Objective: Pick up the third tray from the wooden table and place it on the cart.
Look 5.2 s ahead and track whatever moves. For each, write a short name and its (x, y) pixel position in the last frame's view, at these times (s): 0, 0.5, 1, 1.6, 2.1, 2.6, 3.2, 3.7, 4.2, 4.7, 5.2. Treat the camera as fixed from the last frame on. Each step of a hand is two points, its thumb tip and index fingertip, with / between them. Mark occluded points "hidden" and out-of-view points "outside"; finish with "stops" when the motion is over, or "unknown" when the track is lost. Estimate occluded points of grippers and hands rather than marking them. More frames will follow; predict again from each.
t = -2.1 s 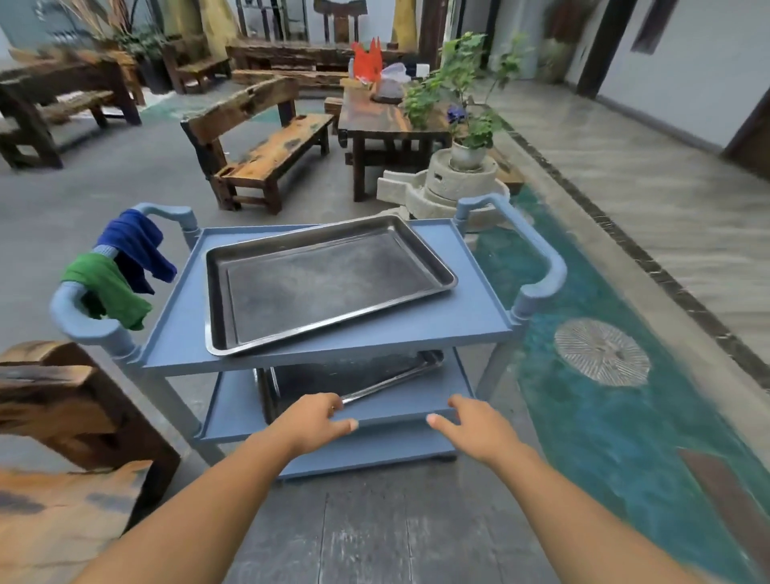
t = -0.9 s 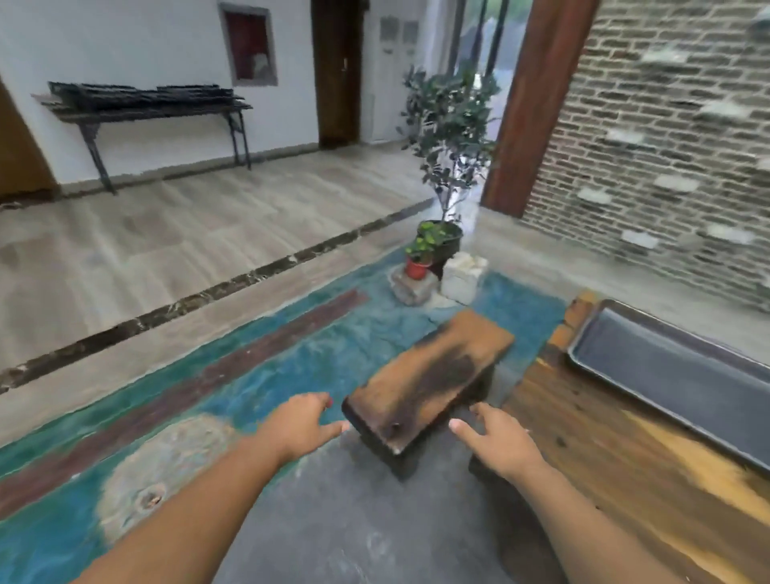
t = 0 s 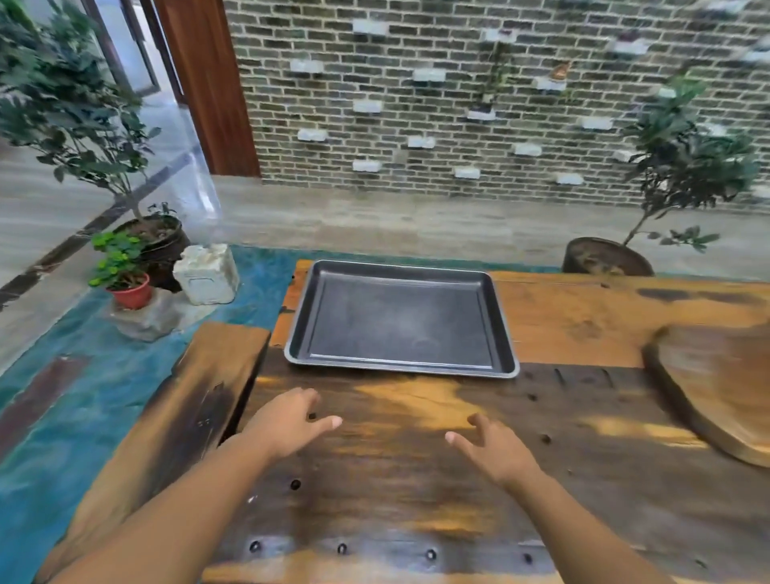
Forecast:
dark metal tray: (402, 320) (398, 316) (399, 324) (398, 374) (401, 437) (399, 444) (400, 457) (402, 368) (395, 255) (306, 291) outside
left hand: (341, 417)/(319, 398) (364, 368)/(352, 344) (374, 372)/(363, 351) (369, 438)/(356, 411) (364, 534)/(349, 490) (304, 434)/(286, 411) (276, 441)/(264, 411) (270, 346)/(261, 317) (225, 236)/(227, 218) (77, 350)/(75, 311) unknown
right hand: (446, 432)/(468, 424) (418, 370)/(439, 351) (427, 370)/(445, 354) (430, 437)/(452, 415) (442, 535)/(465, 495) (509, 449)/(528, 421) (526, 446)/(546, 450) (540, 358)/(553, 357) (563, 241)/(572, 241) (481, 232)/(487, 229) (224, 305)/(224, 296)

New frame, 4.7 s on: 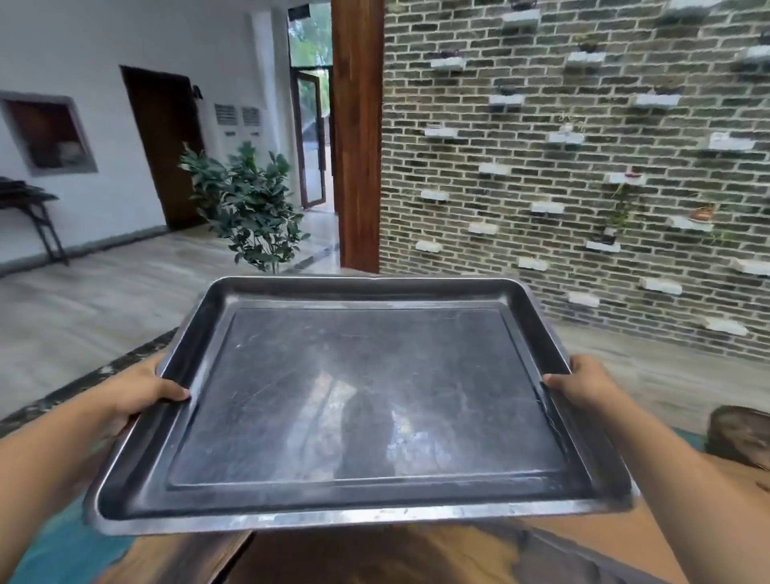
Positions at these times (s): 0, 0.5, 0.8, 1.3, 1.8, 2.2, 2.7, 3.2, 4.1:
dark metal tray: (365, 395) (33, 534) outside hidden hidden hidden hidden hidden hidden
left hand: (180, 403)/(192, 373) outside unknown
right hand: (544, 381)/(553, 379) (288, 394)/(291, 386) (47, 449)/(59, 436) outside unknown

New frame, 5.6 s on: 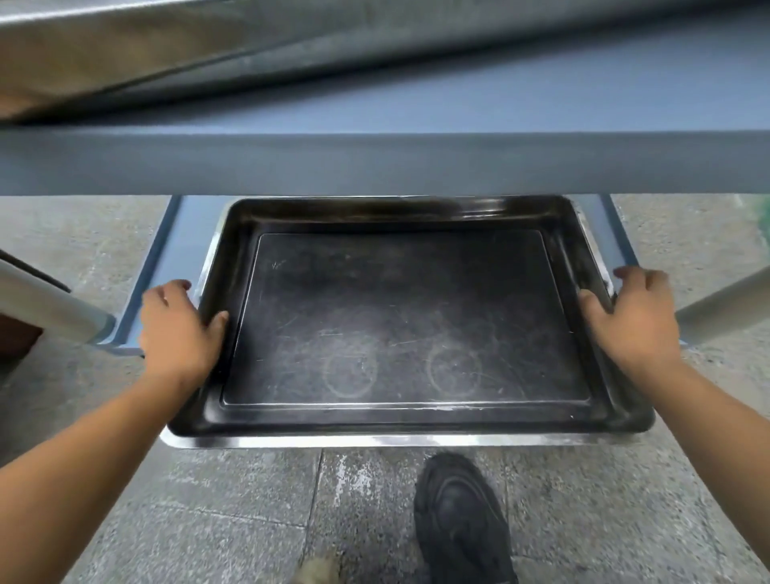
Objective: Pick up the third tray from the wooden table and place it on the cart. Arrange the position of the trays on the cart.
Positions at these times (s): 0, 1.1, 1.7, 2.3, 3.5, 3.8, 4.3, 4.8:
dark metal tray: (403, 318) (402, 298) (406, 251) (404, 243) (393, 250) (394, 247) (369, 265) outside
left hand: (227, 317)/(189, 293) (345, 416)/(325, 355) (360, 348)/(338, 301) (372, 331)/(342, 293) (388, 313)/(348, 284) (390, 314)/(349, 285) (357, 339)/(332, 304) unknown
right hand: (583, 294)/(617, 280) (446, 415)/(471, 355) (448, 345)/(470, 303) (458, 325)/(468, 281) (462, 296)/(469, 260) (462, 294)/(469, 260) (456, 325)/(467, 292) unknown

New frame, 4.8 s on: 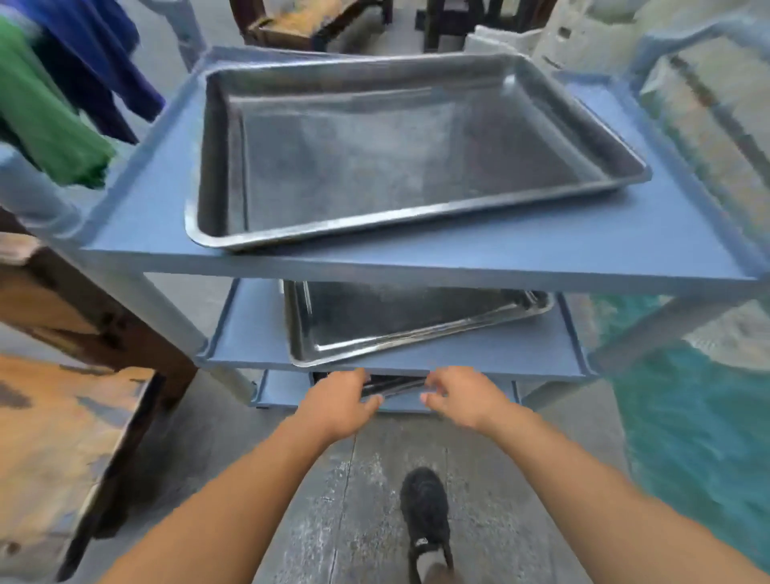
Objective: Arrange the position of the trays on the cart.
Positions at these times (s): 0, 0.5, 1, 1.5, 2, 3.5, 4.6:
dark metal tray: (397, 147) (397, 147) (402, 152) (401, 160) (416, 144) (418, 173) (412, 171)
left hand: (380, 393)/(366, 386) (388, 247)/(364, 244) (419, 204)/(376, 188) (420, 217)/(370, 195) (401, 203)/(371, 178) (401, 253)/(358, 217) (367, 392)/(345, 359)
right hand: (422, 394)/(431, 389) (465, 252)/(474, 242) (497, 190)/(498, 158) (492, 210)/(480, 174) (474, 206)/(483, 175) (482, 262)/(491, 218) (489, 394)/(497, 328)

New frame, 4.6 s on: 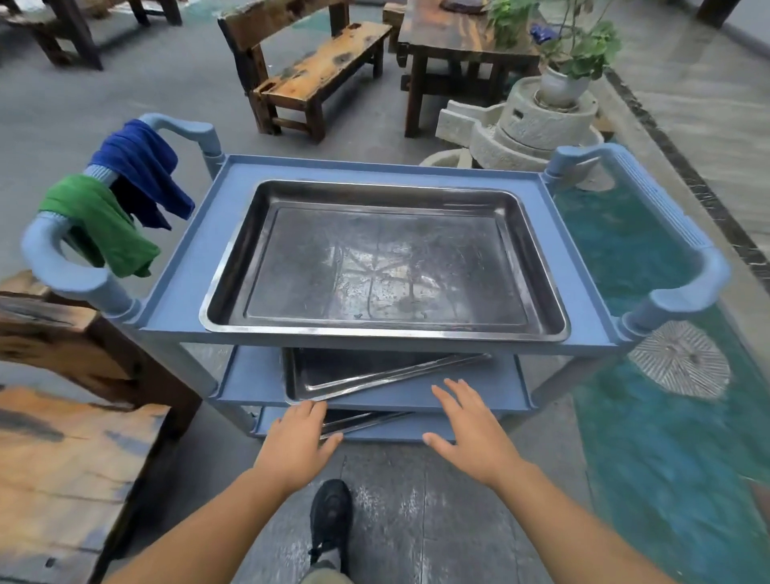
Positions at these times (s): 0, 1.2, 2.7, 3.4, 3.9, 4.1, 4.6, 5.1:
dark metal tray: (355, 420) (355, 420) (355, 420) (355, 420) (374, 401) stops
wet shiny steel tray: (373, 367) (382, 338) (392, 355) (376, 357) stops
left hand: (340, 431)/(326, 405) (373, 385)/(345, 379) (361, 408)/(345, 391) (341, 441)/(339, 435) (361, 425)/(347, 407) (362, 428)/(350, 412) (356, 418)/(347, 400) (359, 414)/(348, 391)
right hand: (425, 432)/(435, 382) (404, 381)/(415, 359) (400, 410)/(416, 390) (394, 450)/(395, 433) (401, 418)/(412, 397) stops

